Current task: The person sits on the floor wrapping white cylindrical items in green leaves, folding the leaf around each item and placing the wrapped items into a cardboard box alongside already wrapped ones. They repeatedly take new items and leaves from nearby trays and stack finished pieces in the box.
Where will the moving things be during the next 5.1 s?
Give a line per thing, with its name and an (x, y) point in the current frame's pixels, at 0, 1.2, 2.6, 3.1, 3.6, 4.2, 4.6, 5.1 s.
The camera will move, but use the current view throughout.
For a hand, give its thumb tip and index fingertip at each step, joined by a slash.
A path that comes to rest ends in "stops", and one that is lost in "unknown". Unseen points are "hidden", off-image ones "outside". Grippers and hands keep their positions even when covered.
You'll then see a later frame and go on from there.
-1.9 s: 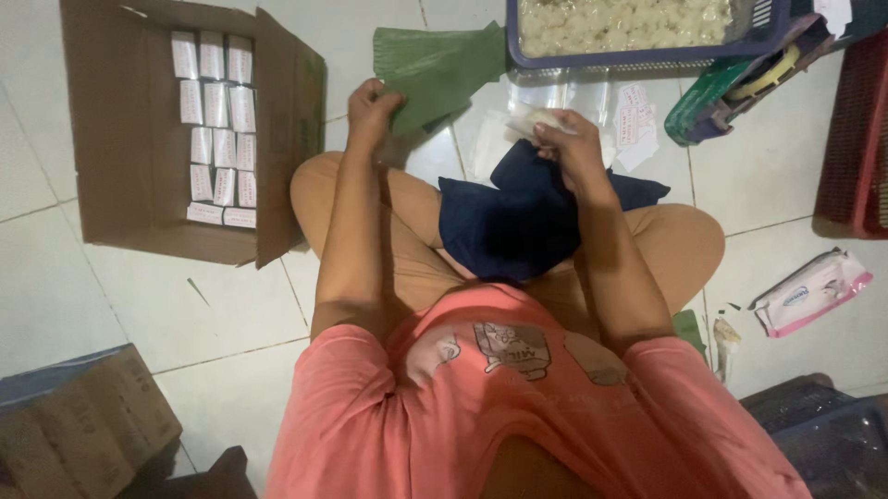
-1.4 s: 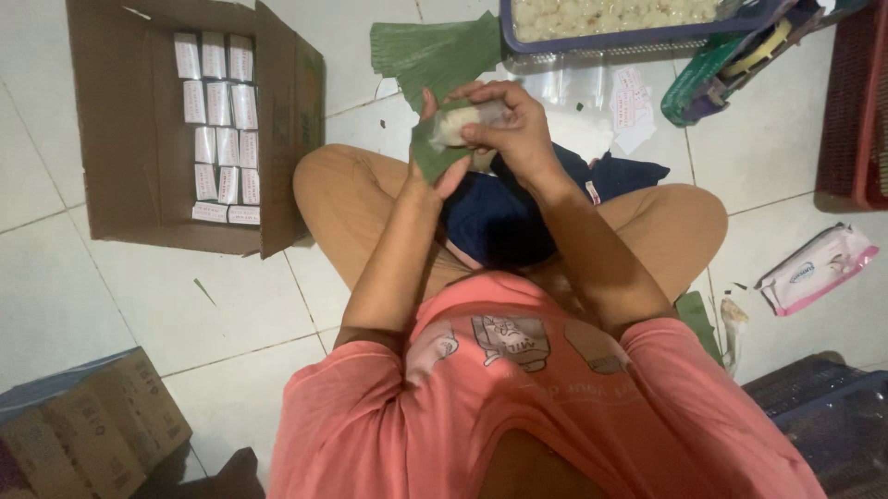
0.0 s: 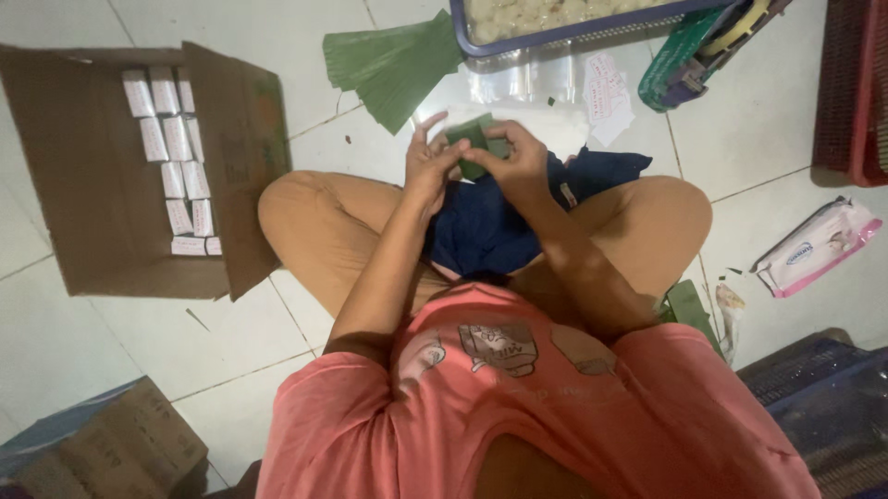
green banana leaf wrapper: (472, 144) (522, 72) (470, 132) (469, 141) (478, 138) (430, 161) (419, 169) (432, 165)
white paper label with red print: hidden hidden hidden hidden hidden (593, 103) (594, 103) (470, 158)
clear plastic sleeve: hidden (488, 81) (470, 135) (472, 142) (480, 141) (432, 162) (422, 170) (432, 165)
left hand: (465, 142)/(445, 112) (468, 82)/(472, 66) (477, 139)/(458, 101) (472, 136)/(470, 122) (483, 132)/(471, 110) (433, 154)/(421, 132) (422, 162)/(408, 140) (436, 164)/(422, 130)
right hand: (470, 151)/(487, 127) (523, 70)/(533, 45) (492, 132)/(492, 125) (600, 96)/(610, 92) (599, 99)/(612, 89) (605, 97)/(611, 92) (613, 74)/(619, 71) (477, 154)/(480, 142)

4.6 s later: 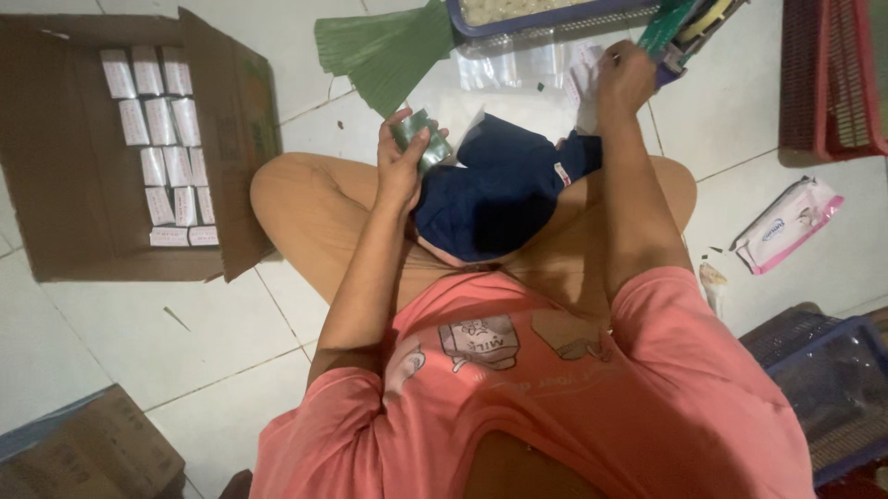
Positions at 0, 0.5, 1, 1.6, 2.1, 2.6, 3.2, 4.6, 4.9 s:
green banana leaf wrapper: (422, 140) (439, 130) (446, 118) (494, 107) (494, 106) (480, 118) (512, 120) (485, 101) (462, 126)
white paper label with red print: (587, 80) (477, 121) (459, 118) (480, 106) (499, 95) (484, 105) hidden hidden hidden
clear plastic sleeve: (425, 141) (439, 130) (449, 120) (494, 107) (494, 106) (480, 118) (513, 116) (488, 98) (462, 123)
left hand: (426, 132)/(410, 112) (444, 127)/(428, 95) (465, 107)/(444, 83) (502, 106)/(489, 77) (496, 118)/(482, 51) (484, 117)/(462, 53) (500, 111)/(494, 91) (484, 124)/(489, 109) (452, 132)/(449, 118)
right hand: (604, 52)/(610, 48) (484, 117)/(486, 105) (488, 121)/(485, 96) (519, 121)/(526, 75) (505, 134)/(518, 100) (483, 148)/(499, 116) (519, 118)/(533, 87) (546, 90)/(541, 92) (467, 138)/(485, 104)

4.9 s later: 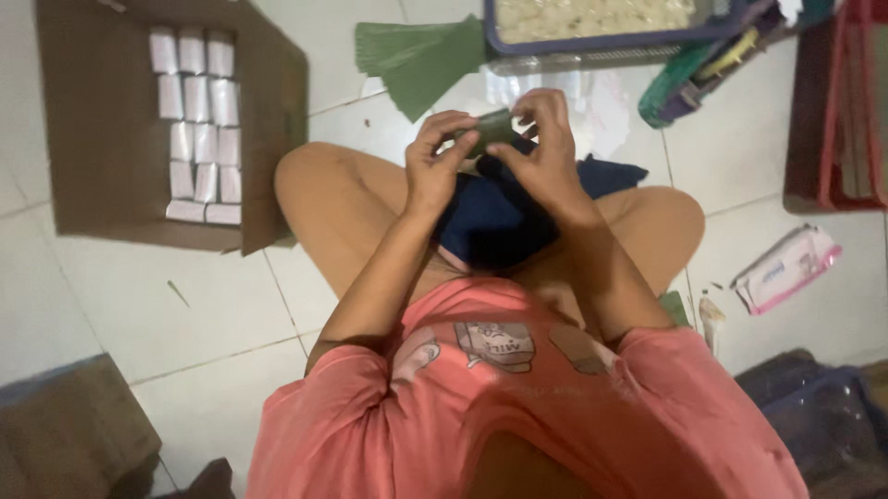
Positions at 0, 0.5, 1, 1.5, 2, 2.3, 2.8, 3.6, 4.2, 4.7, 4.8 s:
green banana leaf wrapper: (488, 133) (379, 130) (213, 121) (230, 124) hidden hidden hidden hidden hidden hidden hidden
white paper label with red print: hidden (376, 126) (213, 119) hidden hidden hidden hidden hidden hidden hidden hidden
clear plastic sleeve: (488, 130) (379, 130) hidden hidden hidden hidden hidden hidden hidden hidden hidden
dark blue cloth: (506, 215) (506, 215) (506, 215) (506, 215) (500, 212) (508, 202) (505, 194) (505, 194) (505, 194) (497, 204) (494, 204)
left hand: (478, 138)/(476, 124) (380, 143)/(371, 111) (232, 125)/(195, 114) (265, 142)/(220, 119) unknown
right hand: (491, 145)/(513, 115) (390, 146)/(383, 92) (260, 182)/(228, 148) (274, 191)/(251, 152) (480, 151)/(485, 141) (560, 163)/(563, 154) (662, 46)/(669, 42) unknown

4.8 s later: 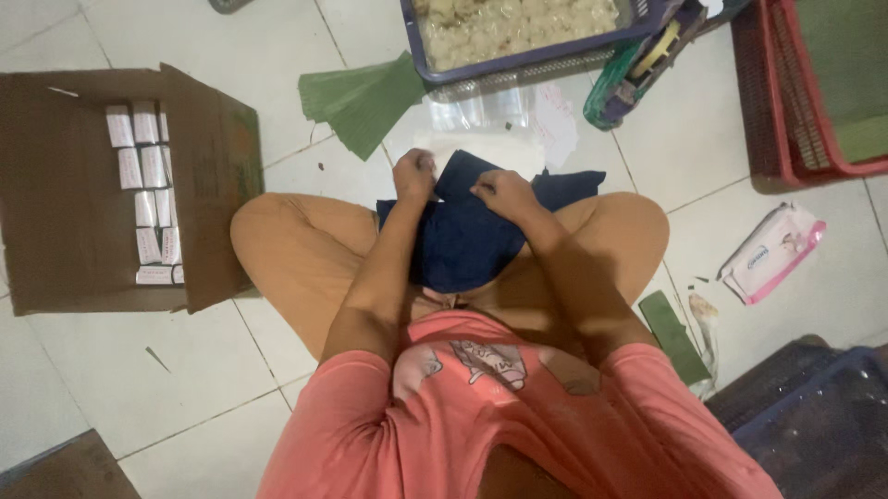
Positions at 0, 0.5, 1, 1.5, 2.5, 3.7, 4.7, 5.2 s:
thin clear plastic sheet: (437, 159) (416, 177) outside outside outside (476, 74) (393, 169) (399, 184)
white food piece: hidden hidden hidden hidden hidden (477, 40) (398, 165) (390, 176)
left hand: (434, 153)/(432, 152) (430, 162)/(424, 168) outside outside outside (468, 49)/(463, 29) (393, 183)/(388, 133) (388, 178)/(390, 146)
right hand: (471, 190)/(476, 185) (475, 156)/(465, 153) (478, 150)/(469, 147) (456, 170)/(457, 163) (459, 173)/(459, 166) (493, 116)/(503, 101) (416, 161)/(413, 157) (415, 169)/(407, 164)

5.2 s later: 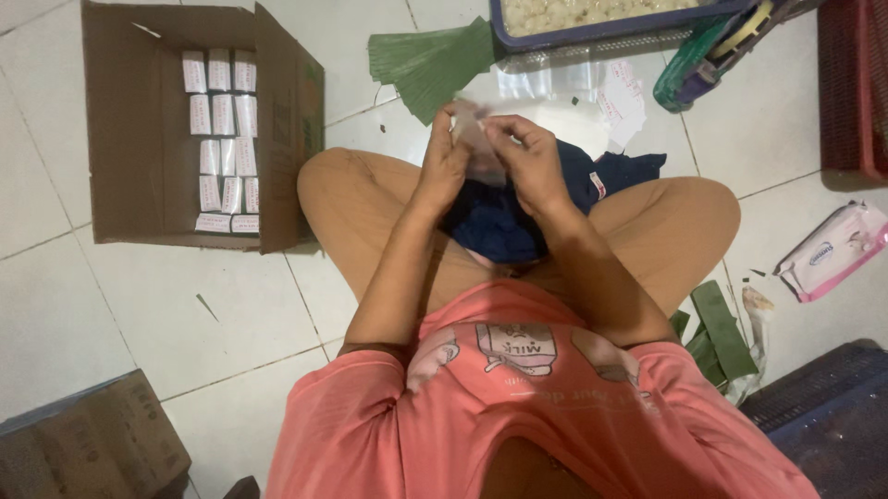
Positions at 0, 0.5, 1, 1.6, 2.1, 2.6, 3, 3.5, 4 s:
thin clear plastic sheet: (476, 141) (475, 138) (472, 150) (458, 121) (475, 129) (473, 132) (506, 119) (501, 126) (495, 118)
white food piece: (468, 133) (469, 135) (463, 146) (454, 128) (475, 132) (469, 130) (505, 120) (501, 126) (488, 118)
green banana leaf wrapper: hidden hidden hidden hidden hidden hidden hidden (441, 85) (451, 131)
left hand: (470, 133)/(470, 104) (476, 148)/(459, 105) (481, 154)/(465, 112) (468, 142)/(448, 91) (481, 135)/(483, 108) (480, 126)/(461, 114) (486, 93)/(474, 84) (410, 95)/(407, 95) (419, 104)/(436, 110)
right hand: (494, 127)/(484, 123) (484, 154)/(477, 127) (479, 135)/(483, 129) (483, 142)/(480, 110) (478, 145)/(490, 120) (487, 148)/(493, 123) (510, 129)/(512, 108) (518, 134)/(509, 123) (502, 123)/(496, 101)

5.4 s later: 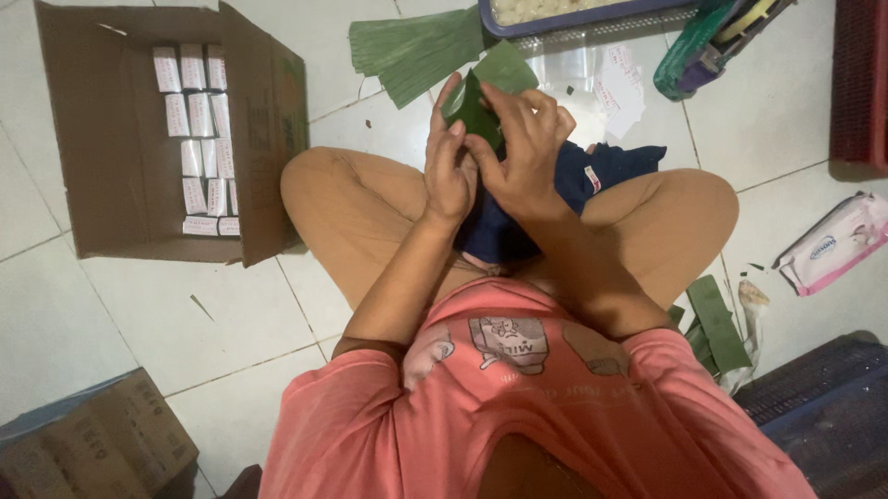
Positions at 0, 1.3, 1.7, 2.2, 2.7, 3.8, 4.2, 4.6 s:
green banana leaf wrapper: (484, 103) (537, 104) (558, 93) (556, 91) (491, 188) (490, 140) (496, 138) (480, 143)
clear plastic sleeve: hidden hidden (503, 67) (452, 120) (448, 177) (490, 143) (497, 138) (487, 141)
left hand: (458, 129)/(460, 77) (490, 82)/(491, 76) (511, 69)/(493, 59) (459, 82)/(458, 81) (453, 172)/(451, 163) (490, 140)/(485, 97) (506, 146)/(493, 100) (486, 134)/(477, 107)
right hand: (467, 139)/(487, 89) (536, 106)/(545, 82) (557, 89)/(574, 71) (555, 86)/(566, 69) (495, 191)/(488, 166) (505, 142)/(510, 127) (515, 137)/(517, 133) (604, 87)/(605, 77)

